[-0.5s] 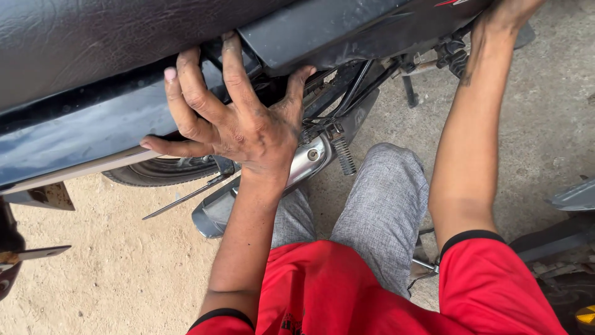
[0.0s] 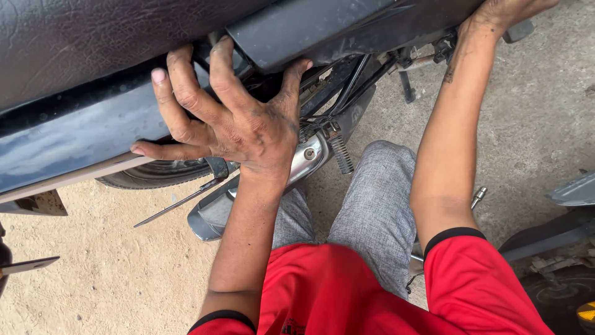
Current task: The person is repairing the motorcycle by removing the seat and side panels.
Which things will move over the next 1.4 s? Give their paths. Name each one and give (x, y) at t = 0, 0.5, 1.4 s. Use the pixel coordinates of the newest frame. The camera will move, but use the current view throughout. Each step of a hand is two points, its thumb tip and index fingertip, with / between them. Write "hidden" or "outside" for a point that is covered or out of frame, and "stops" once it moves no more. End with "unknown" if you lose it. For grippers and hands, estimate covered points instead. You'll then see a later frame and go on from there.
black motorcycle side panel: (351, 28) (367, 25) (406, 20)
left hand: (309, 55)/(223, 44) (276, 24)/(239, 38) (310, 58)/(265, 39)

